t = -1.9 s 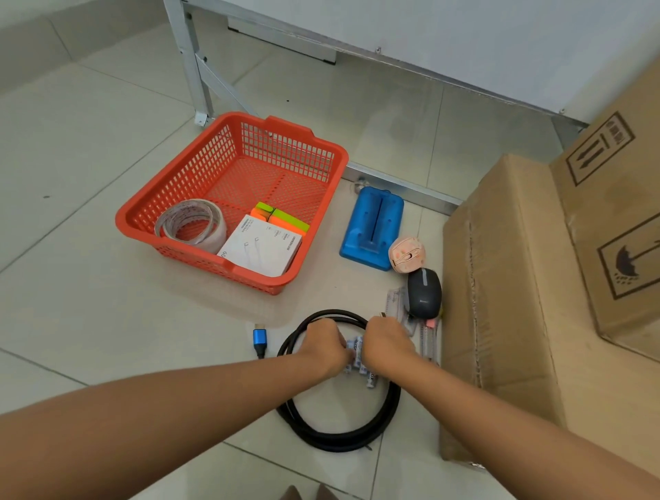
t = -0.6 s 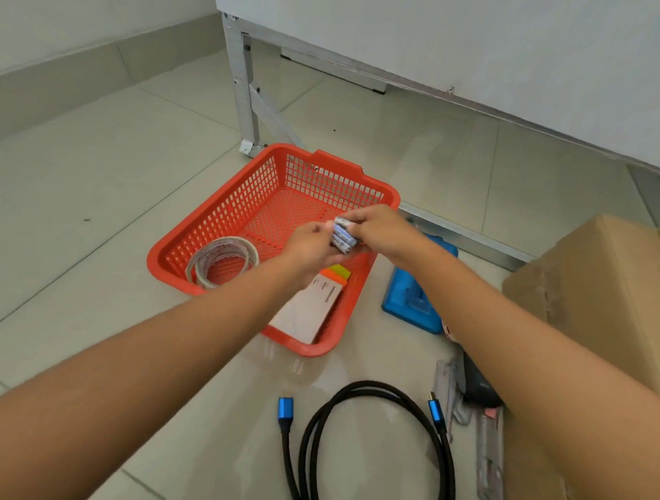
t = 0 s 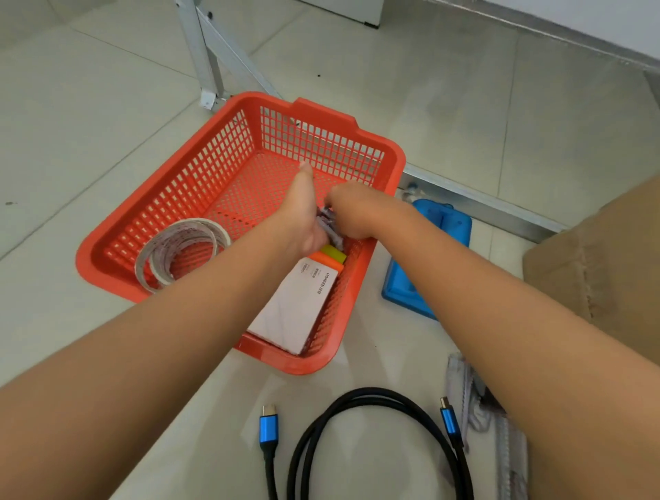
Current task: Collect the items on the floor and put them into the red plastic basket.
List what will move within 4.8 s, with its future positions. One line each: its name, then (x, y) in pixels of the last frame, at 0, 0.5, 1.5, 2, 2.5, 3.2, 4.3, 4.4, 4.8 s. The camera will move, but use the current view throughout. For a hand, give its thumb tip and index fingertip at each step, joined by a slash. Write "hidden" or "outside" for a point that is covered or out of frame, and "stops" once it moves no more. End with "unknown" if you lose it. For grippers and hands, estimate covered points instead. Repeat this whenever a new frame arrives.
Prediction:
bunch of small batteries: (330, 227) (351, 220) stops
clear utility knife with pink slider: (511, 459) (511, 459) (488, 457) (477, 428) (514, 388) (346, 212) (316, 202) stops
clear utility knife: (457, 392) (457, 392) (456, 412) (436, 374) (453, 348) (314, 221) (313, 221) (319, 227) (319, 227)
left hand: (312, 159)/(344, 194) (342, 174)/(380, 201) (461, 419)/(432, 388) (419, 397)/(411, 362) (458, 351)/(450, 356) (303, 210)/(313, 215) (300, 219)/(300, 201) (330, 220)/(333, 202) (490, 335)/(480, 297)
right hand: (338, 215)/(333, 210) (453, 238)/(447, 246) (497, 409)/(508, 396) (472, 414)/(480, 430) (508, 373)/(504, 376) (320, 235)/(317, 201) (355, 188)/(350, 179) (400, 198)/(394, 199) (510, 327)/(519, 335)

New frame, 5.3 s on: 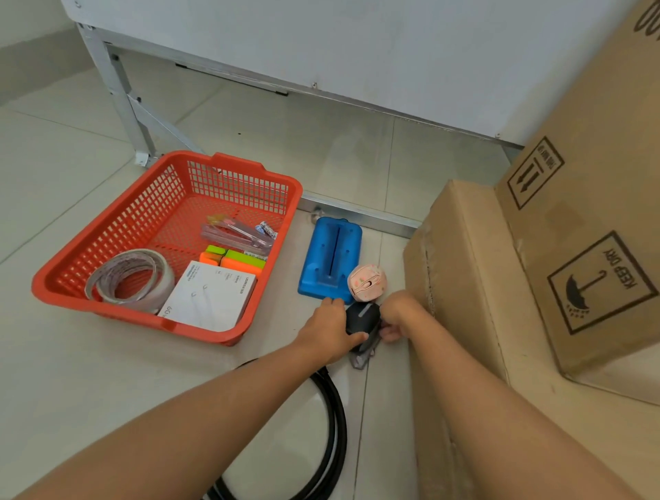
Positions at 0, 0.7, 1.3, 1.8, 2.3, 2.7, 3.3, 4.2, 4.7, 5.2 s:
clear utility knife with blue slider: (368, 348) (378, 359) (341, 248) (229, 258) (226, 236) (235, 239) stops
black computer mouse: (362, 323) (338, 321) (331, 327) (331, 327) (331, 327) (331, 327) (341, 329) (271, 248) (169, 227) (174, 247)
pink oval case: (366, 282) (366, 282) (366, 282) (366, 282) (366, 282) (366, 282) (366, 288) (300, 191) (206, 196) (180, 212)
left hand: (368, 333)/(348, 300) (343, 338)/(330, 308) (333, 257)/(331, 252) (195, 255)/(190, 247) (199, 231)/(202, 227) (201, 234)/(212, 239) (352, 303)/(338, 275) (272, 270)/(275, 218) (151, 243)/(174, 209) (148, 243)/(176, 229)
right hand: (387, 316)/(381, 321) (376, 335)/(388, 302) (345, 244)/(363, 219) (251, 259)/(252, 254) (259, 231)/(249, 228) (264, 215)/(250, 201) (347, 298)/(379, 284) (284, 188)/(307, 192) (200, 212)/(225, 182) (172, 223)/(189, 185)

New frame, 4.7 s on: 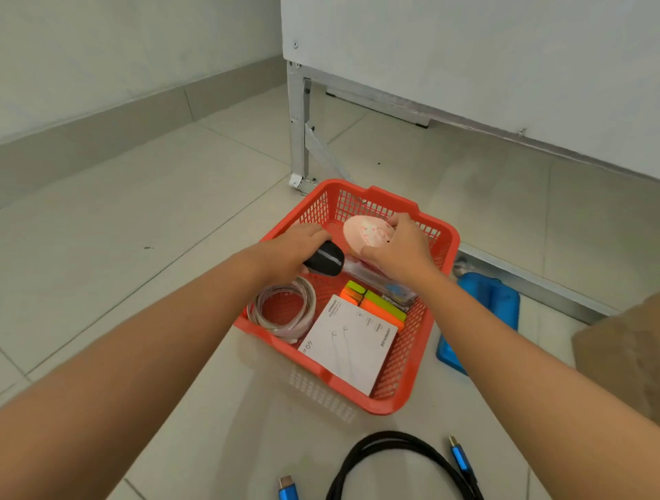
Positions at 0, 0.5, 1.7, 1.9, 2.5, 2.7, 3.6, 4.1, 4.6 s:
black computer mouse: (322, 257) (318, 276) stops
pink oval case: (368, 234) (331, 242) (334, 251) stops
blue plastic pencil case: (485, 314) (485, 314) (485, 314) (485, 314) (487, 332) (496, 360) (540, 360) (545, 208) (367, 228)
left hand: (303, 269)/(330, 240) (297, 267)/(322, 257) (484, 351)/(482, 316) (505, 365)/(492, 336) (496, 377)/(482, 350) (507, 426)/(507, 396) (535, 339)/(517, 331) (484, 215)/(481, 188) (338, 215)/(333, 191)
right hand: (358, 249)/(385, 221) (322, 251)/(343, 216) (511, 339)/(507, 304) (503, 358)/(514, 332) (476, 338)/(517, 339) (483, 384)/(539, 351) (589, 392)/(618, 389) (594, 228)/(647, 203) (391, 249)/(396, 248)

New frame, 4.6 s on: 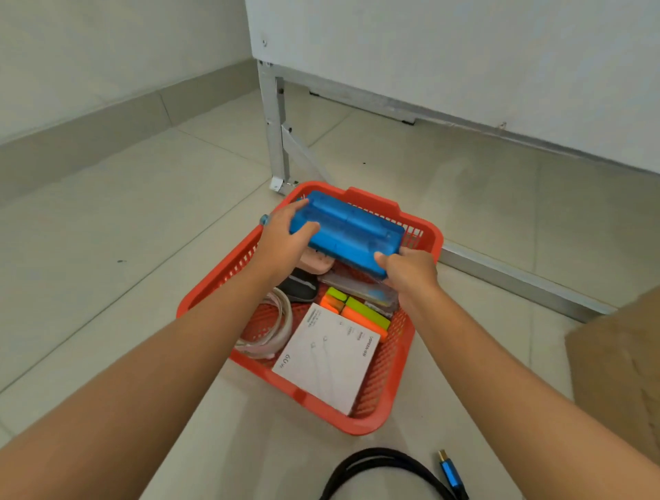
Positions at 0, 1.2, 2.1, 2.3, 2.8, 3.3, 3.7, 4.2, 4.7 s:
blue plastic pencil case: (348, 232) (422, 262) stops
coiled black cable with blue plugs: (390, 480) (390, 480) outside (486, 491) (393, 283) (334, 305) (414, 334) stops
red plastic basket: (315, 301) (315, 301) (315, 301) (315, 301) (315, 301) (315, 301) (325, 296) (382, 326) (397, 312)
left hand: (315, 220)/(310, 196) (417, 397)/(418, 388) outside/(360, 476) (439, 492)/(433, 447) (336, 282)/(326, 274) (283, 303)/(263, 270) (272, 310)/(229, 279) (338, 343)/(305, 308) (370, 333)/(331, 301)
right hand: (373, 254)/(379, 252) (456, 407)/(466, 378) outside outside (462, 264)/(459, 261) (391, 286)/(391, 275) (413, 314)/(428, 266) (474, 355)/(508, 303) (475, 350)/(518, 292)

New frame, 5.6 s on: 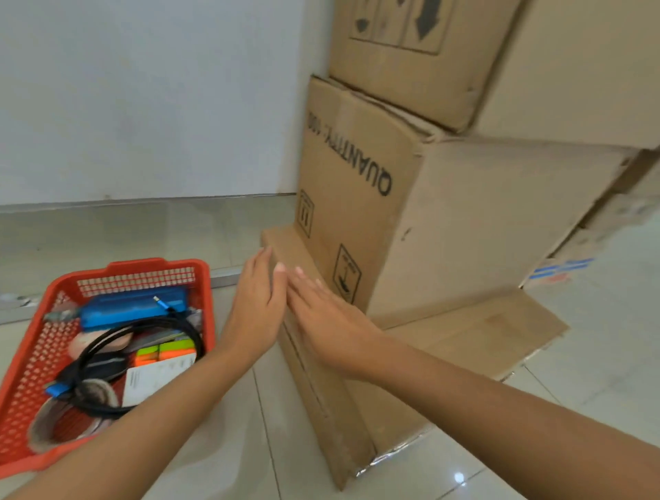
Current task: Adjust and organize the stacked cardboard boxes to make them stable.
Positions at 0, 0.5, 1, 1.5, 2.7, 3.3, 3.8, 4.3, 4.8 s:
large brown cardboard box: (505, 62) (505, 62) (505, 62) (505, 62) (505, 62) outside outside (548, 67) (548, 67)
left hand: (277, 265)/(269, 245) (407, 347)/(363, 305) (410, 358)/(376, 320) (405, 344)/(362, 300) (395, 254)/(376, 230) (466, 78)/(439, 22) (455, 113)/(416, 74) (392, 279)/(360, 271) (366, 309)/(341, 306)
right hand: (303, 317)/(278, 269) (508, 309)/(497, 294) (558, 315)/(543, 316) (551, 309)/(531, 319) (572, 226)/(565, 212) (634, 133)/(634, 110) (613, 140)/(603, 141) (542, 304)/(526, 313) (515, 289)/(528, 262)

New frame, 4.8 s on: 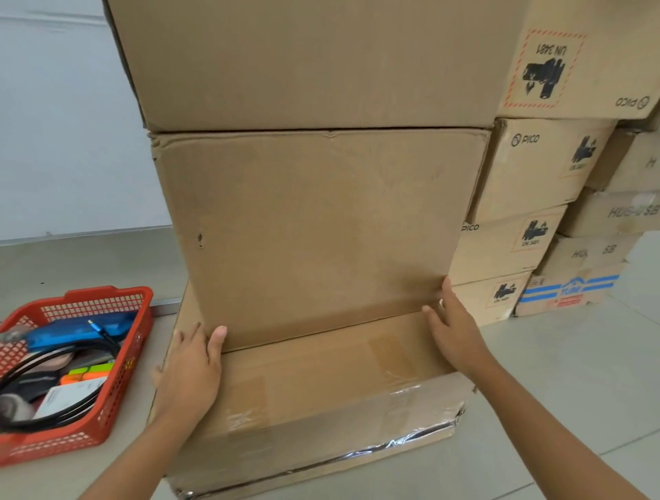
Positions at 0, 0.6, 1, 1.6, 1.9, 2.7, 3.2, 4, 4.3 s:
large cardboard box with keep dry markings: (325, 232) (317, 230) (308, 244) (341, 234) (341, 234) (341, 234) hidden hidden hidden
left hand: (217, 327)/(212, 326) (212, 319)/(205, 317) (216, 330)/(199, 325) (537, 214)/(512, 203) (577, 145)/(530, 110) outside outside outside outside
right hand: (425, 307)/(445, 275) (411, 312)/(435, 275) (418, 326)/(440, 280) (560, 271)/(585, 234) outside outside outside outside outside

